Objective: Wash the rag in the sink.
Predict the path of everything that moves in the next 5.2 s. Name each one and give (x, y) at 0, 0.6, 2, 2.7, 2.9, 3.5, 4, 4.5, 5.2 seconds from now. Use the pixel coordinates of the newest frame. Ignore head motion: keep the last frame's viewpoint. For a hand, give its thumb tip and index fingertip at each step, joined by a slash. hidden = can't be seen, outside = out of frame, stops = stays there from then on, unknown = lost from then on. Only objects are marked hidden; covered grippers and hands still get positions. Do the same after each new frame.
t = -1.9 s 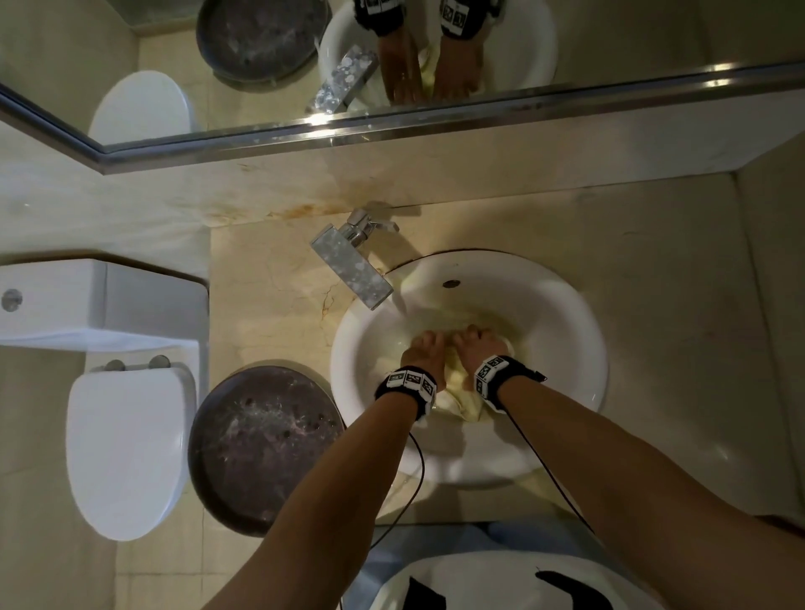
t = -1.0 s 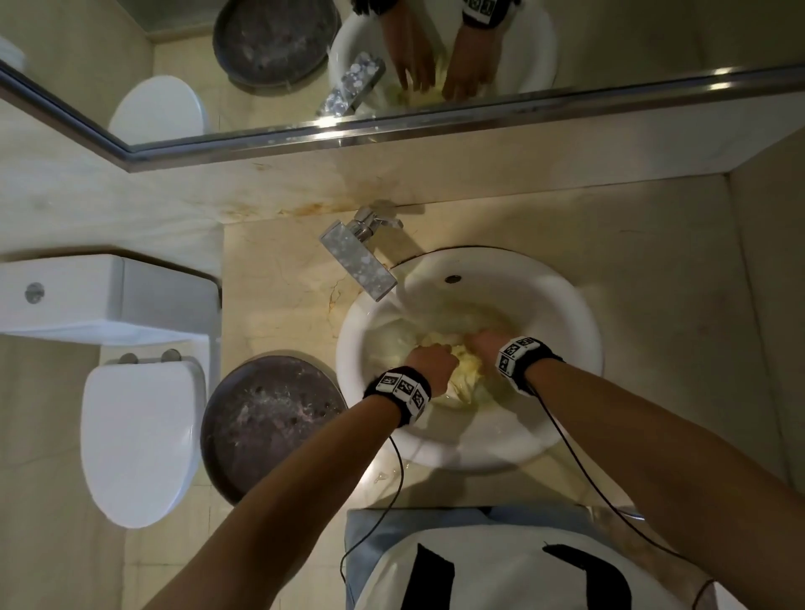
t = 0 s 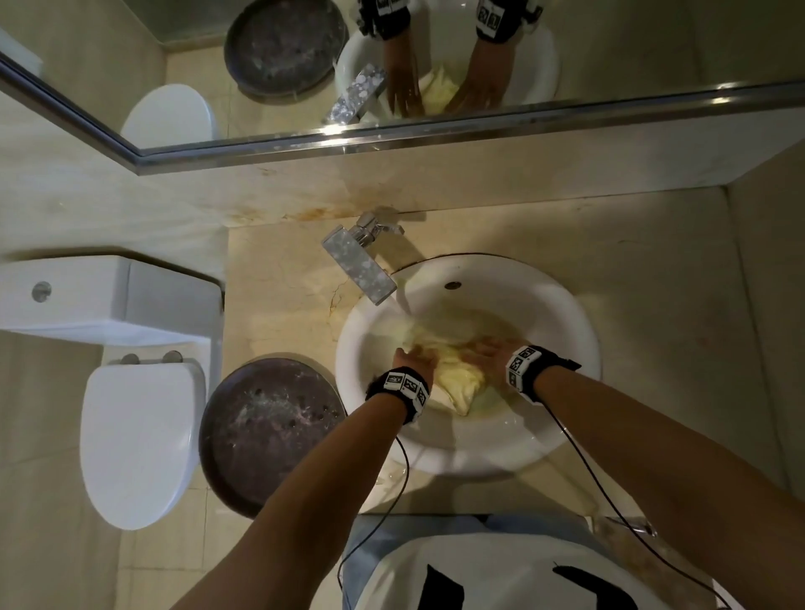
left hand: (420, 382)/(436, 349) (433, 402)/(431, 398) (432, 391)/(459, 368) (420, 371)/(438, 353) (433, 363)/(440, 361) (409, 262)/(406, 229) (447, 330)/(457, 315) (443, 402)/(452, 383) (440, 391)/(456, 355)
right hand: (500, 388)/(458, 349) (478, 364)/(468, 325) (471, 375)/(458, 343) (500, 379)/(469, 340) (468, 365)/(453, 343) (470, 368)/(469, 343) (455, 356)/(454, 328) (457, 367)/(453, 331) (474, 393)/(450, 330)

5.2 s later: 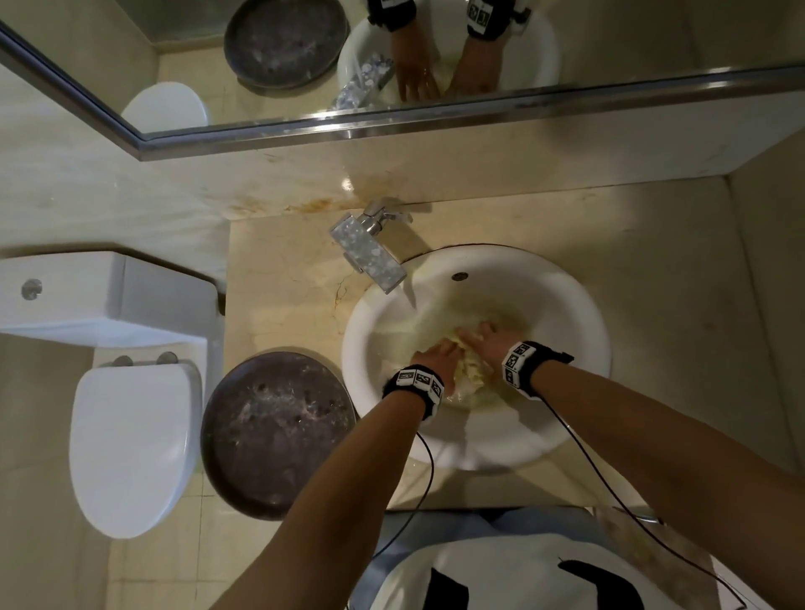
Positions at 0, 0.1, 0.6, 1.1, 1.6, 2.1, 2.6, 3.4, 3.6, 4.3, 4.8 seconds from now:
pale yellow rag: (469, 372) (471, 374) (471, 372) (467, 371) (472, 374) (473, 376) (469, 362) (450, 362) (444, 362) (473, 370) (467, 358)
left hand: (448, 384)/(462, 348) (445, 385)/(460, 353) (438, 367)/(448, 341) (444, 359)/(449, 345) (452, 352)/(457, 341) (446, 368)/(453, 334) (444, 340)/(443, 328) (425, 241)/(423, 201) (415, 250)/(411, 233) (450, 375)/(459, 349) (483, 374)/(440, 328)
right hand: (481, 386)/(456, 323) (480, 382)/(456, 325) (479, 351)/(459, 323) (480, 365)/(466, 325) (482, 348)/(462, 330) (494, 368)/(453, 330) (489, 347)/(466, 317) (472, 363)/(457, 316) (477, 358)/(453, 324) (496, 354)/(466, 328) (469, 373)/(480, 326)

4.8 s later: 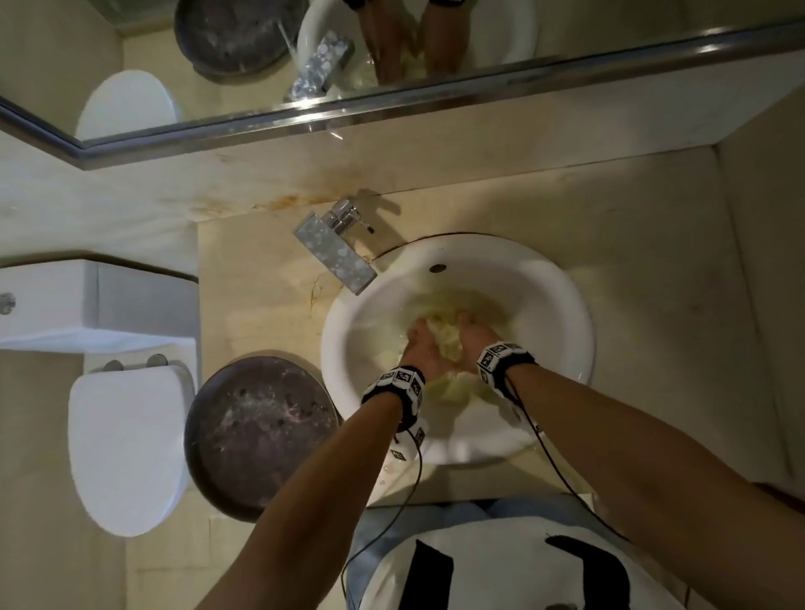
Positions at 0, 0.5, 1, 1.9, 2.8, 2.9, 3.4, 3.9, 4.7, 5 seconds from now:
pale yellow rag: (450, 350) (450, 354) (453, 371) (450, 360) (451, 357) (458, 382) (451, 361) (455, 376) (446, 354) (447, 371)
left hand: (466, 367)/(422, 320) (428, 338)/(428, 330) (431, 363)/(441, 346) (436, 357)/(428, 331) (445, 368)/(426, 339) (446, 368)/(439, 338) (432, 346)/(424, 343) (448, 360)/(451, 332) (432, 350)/(410, 331) (451, 335)/(447, 284)
right hand: (454, 365)/(463, 316) (472, 338)/(468, 324) (463, 358)/(453, 328) (453, 360)/(452, 333) (461, 363)/(459, 326) (464, 363)/(445, 326) (448, 351)/(448, 320) (461, 352)/(467, 322) (455, 323)/(465, 316) (453, 332)/(470, 327)

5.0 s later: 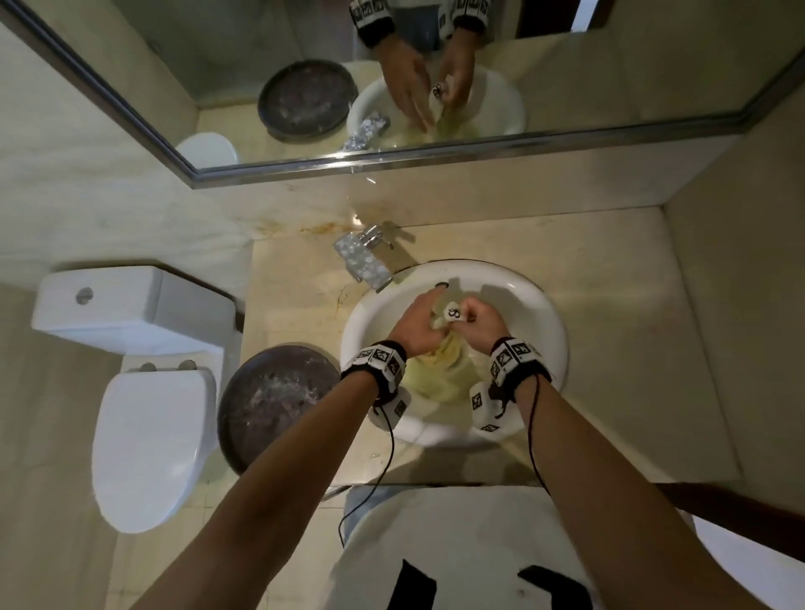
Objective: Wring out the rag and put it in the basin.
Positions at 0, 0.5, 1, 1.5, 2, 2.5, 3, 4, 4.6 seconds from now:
pale yellow rag: (444, 358) (457, 328) (441, 305) (442, 302) (443, 299) (449, 306) (451, 306) (444, 279) (449, 278)
left hand: (448, 329)/(447, 290) (434, 290)/(443, 277) (419, 261)/(420, 269) (413, 237)/(425, 238) (411, 234)/(417, 226) (407, 256)/(411, 246) (409, 241)/(407, 211) (419, 288)/(417, 281) (350, 285)/(361, 289)
right hand: (450, 328)/(464, 322) (452, 299)/(464, 287) (446, 264)/(434, 242) (435, 265)/(437, 248) (426, 266)/(431, 239) (443, 274)/(472, 265) (420, 257)/(442, 243) (423, 205)/(465, 200) (493, 175)/(528, 189)

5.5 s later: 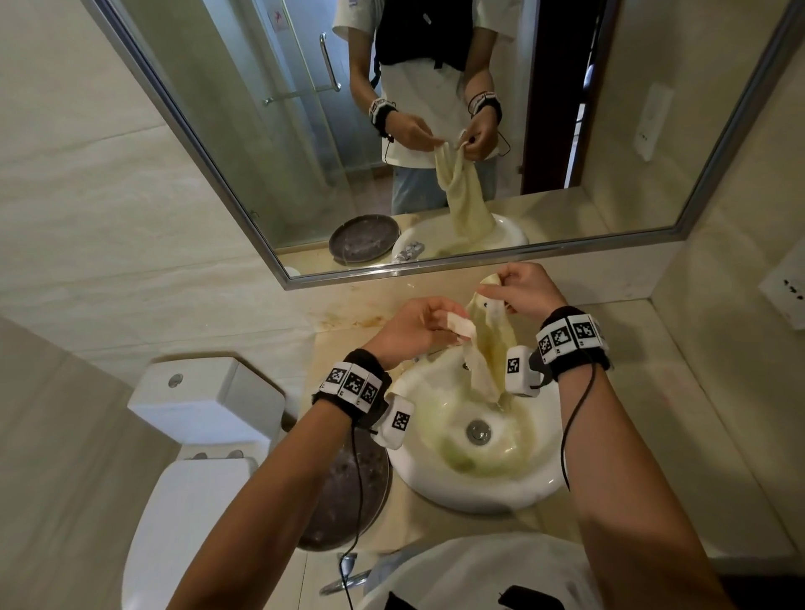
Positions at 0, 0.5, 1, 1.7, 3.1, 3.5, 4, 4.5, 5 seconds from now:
pale yellow rag: (485, 337) (464, 343) (465, 337) (460, 340) (458, 343) (466, 345) (457, 340) (446, 321) (452, 321)
left hand: (458, 342)/(463, 318) (465, 309)/(461, 308) (460, 294)/(453, 298) (451, 316)/(461, 315) (460, 288)/(459, 285) (457, 302)/(448, 294) (428, 317)/(427, 311) (412, 294)/(409, 266) (417, 293)/(412, 289)
right hand: (478, 291)/(491, 289) (470, 291)/(474, 287) (462, 277)/(464, 284) (461, 281)/(465, 281) (461, 282)/(461, 288) (457, 295)/(463, 303) (471, 289)/(470, 296) (480, 269)/(478, 276) (472, 257)/(470, 267)

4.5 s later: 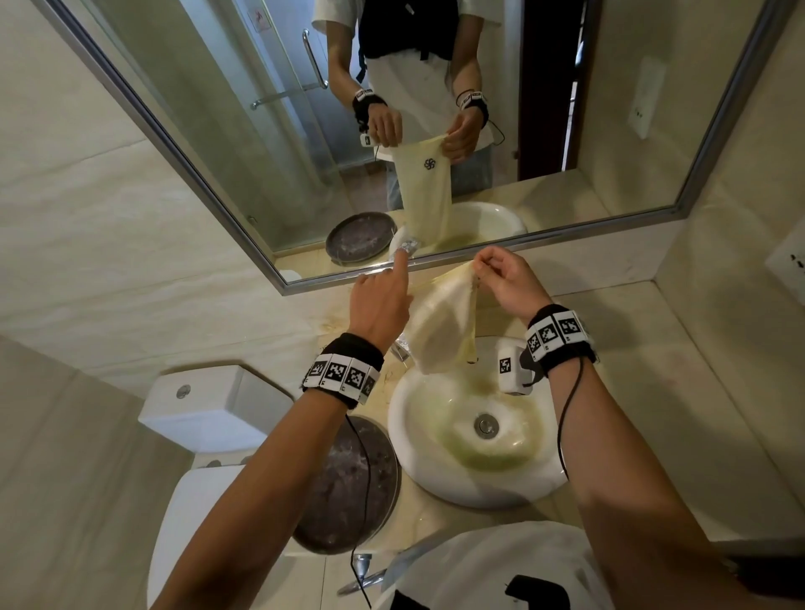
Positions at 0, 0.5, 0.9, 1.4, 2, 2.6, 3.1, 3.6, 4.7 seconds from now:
pale yellow rag: (443, 319) (449, 319) (448, 331) (445, 323) (450, 316) (461, 298) (460, 294) (482, 323) (456, 332)
left hand: (407, 295)/(401, 266) (411, 293)/(406, 289) (424, 283)/(414, 274) (417, 270)/(417, 270) (412, 234)/(412, 226) (475, 327)/(468, 314) (476, 363)/(469, 345) (459, 385)/(458, 383) (440, 323)/(445, 324)
right hand: (474, 265)/(473, 271) (465, 253)/(464, 263) (444, 269)/(447, 276) (437, 277)/(440, 279) (452, 270)/(452, 269) (468, 241)/(466, 238) (481, 220)/(477, 219) (527, 259)/(523, 258) (456, 307)/(458, 309)

